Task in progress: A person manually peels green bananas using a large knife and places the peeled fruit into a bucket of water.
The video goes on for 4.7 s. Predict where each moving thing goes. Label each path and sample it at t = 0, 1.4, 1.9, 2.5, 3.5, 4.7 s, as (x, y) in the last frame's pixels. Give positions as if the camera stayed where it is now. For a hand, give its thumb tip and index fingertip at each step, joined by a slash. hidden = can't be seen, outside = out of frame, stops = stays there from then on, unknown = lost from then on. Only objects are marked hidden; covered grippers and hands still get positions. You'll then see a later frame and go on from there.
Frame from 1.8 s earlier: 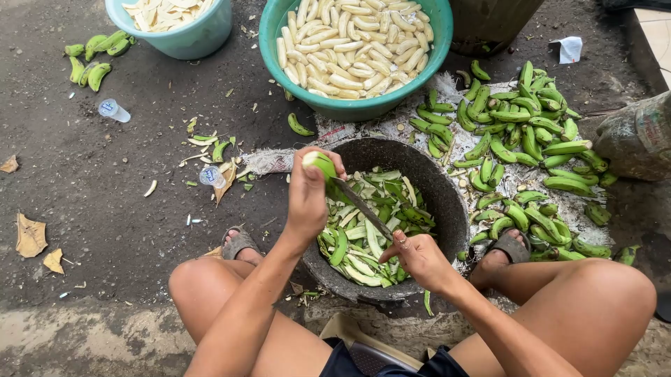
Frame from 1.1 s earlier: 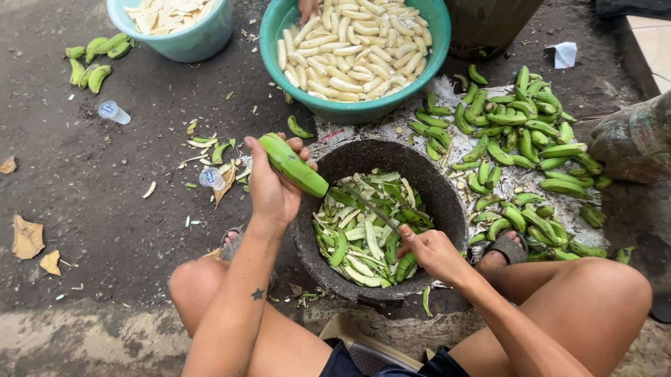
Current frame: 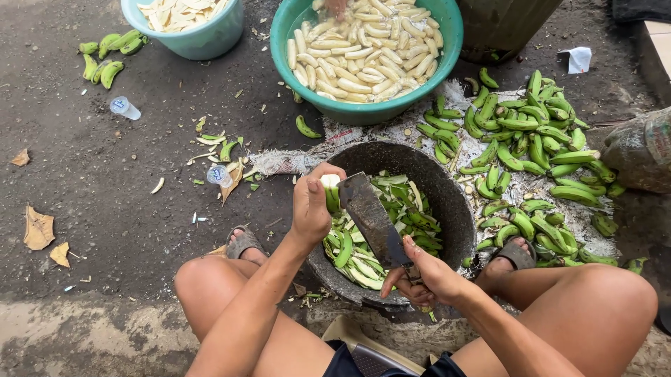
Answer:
large knife: (375, 222) (407, 148) (430, 142) (385, 184) (379, 194) (419, 160)
green banana: (331, 194) (385, 201) (384, 204) (348, 201) (346, 189) (367, 204)
left hand: (316, 183)/(348, 185) (382, 188)/(386, 205) (368, 186)/(391, 200) (321, 160)/(355, 178) (325, 169)/(359, 172) (373, 176)/(382, 184)
right hand: (404, 239)/(382, 297) (386, 206)/(390, 203) (395, 200)/(399, 205) (398, 215)/(419, 227) (422, 213)/(388, 266) (401, 215)/(396, 209)

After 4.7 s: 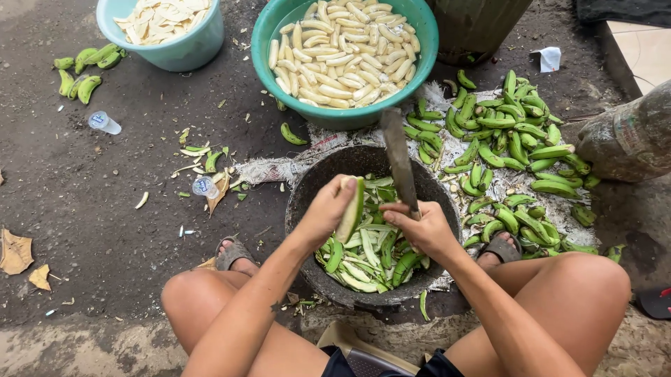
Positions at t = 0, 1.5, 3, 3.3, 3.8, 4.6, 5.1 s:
large knife: (399, 162) (358, 211) (395, 148) (383, 149) (357, 193) (368, 179) (333, 222)
green banana: (351, 208) (317, 192) (360, 194) (357, 207) (319, 194) (330, 193) (325, 190)
left hand: (356, 180)/(365, 188) (277, 162)/(320, 169) (366, 184)/(366, 189) (341, 174)/(364, 190) (285, 161)/(319, 168) (304, 164)/(337, 174) (300, 169)/(331, 169)
right hand: (386, 217)/(381, 212) (399, 224)/(373, 276) (366, 215)/(370, 206) (368, 211)/(371, 214) (377, 226)/(393, 229) (390, 207)/(412, 225) (362, 242)/(388, 243)

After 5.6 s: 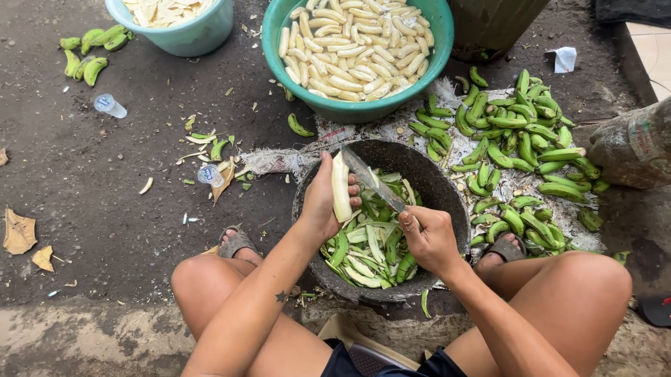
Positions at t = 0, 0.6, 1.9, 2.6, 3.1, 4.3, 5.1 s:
large knife: (375, 184) (391, 169) (407, 161) (387, 185) (366, 207) (417, 149) (372, 204)
green banana: (341, 187) (358, 233) hidden hidden hidden hidden hidden
green banana: hidden hidden (382, 198) (365, 196) (380, 194) (377, 208) (370, 201)
left hand: (320, 150)/(351, 165) (365, 215)/(366, 225) (391, 208)/(388, 196) (376, 201)/(375, 175) (403, 236)/(393, 181) (367, 205)/(370, 190) (374, 216)/(379, 186)
right hand: (405, 210)/(412, 237) (419, 203)/(414, 229) (435, 200)/(416, 217) (418, 212)/(410, 235) (399, 225)/(419, 235) (393, 211)/(394, 206) (401, 218)/(417, 243)

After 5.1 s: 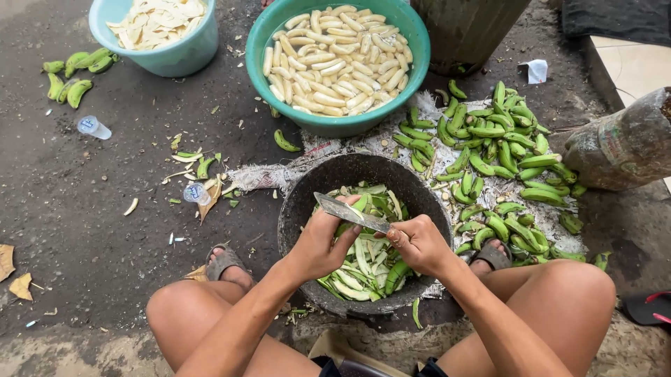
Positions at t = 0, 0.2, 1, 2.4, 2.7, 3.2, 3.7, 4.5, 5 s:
large knife: (355, 215) (355, 209) (358, 225) (348, 208) (396, 167) (387, 164) (382, 185) (357, 220) (356, 220)
green banana: (353, 213) (359, 213) (314, 199) (320, 193) (342, 188) (365, 212) (342, 199) (308, 190) (310, 198)
left hand: (358, 227)/(361, 197) (363, 222)/(371, 230) (325, 201)/(322, 188) (300, 175)/(318, 170) (345, 192)/(346, 173) (353, 200)/(375, 217) (351, 206)/(337, 188) (325, 193)/(318, 178) (325, 197)/(322, 187)
right hand: (384, 228)/(401, 252) (389, 226)/(405, 245) (387, 250)/(366, 271) (378, 229)/(387, 276) (369, 226)/(366, 219) (376, 227)/(375, 198) (405, 218)/(377, 236) (389, 242)/(368, 264) (386, 241)/(370, 264)

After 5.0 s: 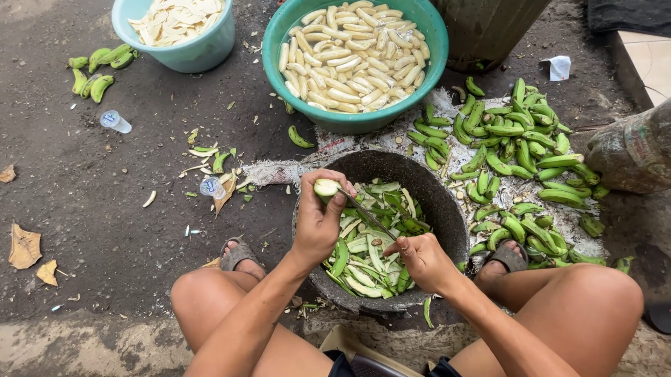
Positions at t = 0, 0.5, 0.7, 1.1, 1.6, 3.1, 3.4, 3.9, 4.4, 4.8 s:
large knife: (370, 216) (375, 212) (376, 214) (377, 217) (369, 209) (393, 166) (398, 176) (385, 190) (424, 158) (407, 165)
green banana: (327, 193) (325, 182) (327, 183) (331, 186) (322, 178) (376, 205) (368, 207) (350, 205) (365, 204) (361, 203)
left hand: (341, 191)/(339, 182) (338, 182)/(334, 175) (339, 184)/(338, 177) (344, 186)/(339, 178) (328, 174)/(331, 167) (385, 203)/(376, 175) (374, 201)/(372, 183) (350, 182)/(366, 179) (356, 187)/(372, 202) (343, 182)/(373, 199)
right hand: (400, 237)/(383, 260) (406, 229)/(397, 263) (406, 230)/(396, 263) (407, 233)/(398, 271) (404, 231)/(390, 267) (379, 219)/(380, 217) (401, 210)/(400, 213) (406, 220)/(429, 230) (398, 213)/(393, 207) (403, 206)/(386, 222)

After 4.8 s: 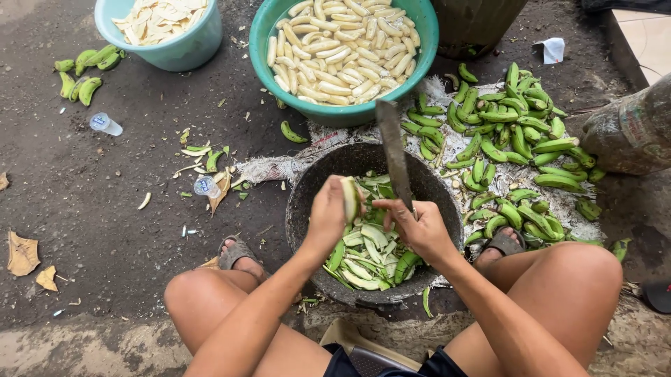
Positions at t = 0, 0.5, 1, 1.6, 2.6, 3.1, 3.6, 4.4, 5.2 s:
large knife: (394, 157) (377, 188) (360, 186) (350, 189) (338, 193) (332, 197) (347, 179) (375, 161) (380, 157)
green banana: (349, 198) (327, 178) (337, 186) (334, 189) (326, 178) (322, 185) (324, 185) (368, 200) (371, 206)
left hand: (330, 177)/(361, 193) (339, 180)/(341, 171) (357, 191)/(348, 174) (344, 188)/(353, 186) (306, 176)/(314, 170) (306, 181)/(315, 176) (293, 170)/(318, 165) (372, 194)/(362, 178) (374, 201)/(368, 180)
right hand: (392, 199)/(376, 215) (377, 223)/(369, 234) (394, 216)/(372, 247) (381, 216)/(362, 236) (367, 220)/(377, 245) (359, 221)/(380, 245) (380, 203)/(356, 244) (376, 204)/(380, 216) (376, 213)/(385, 220)

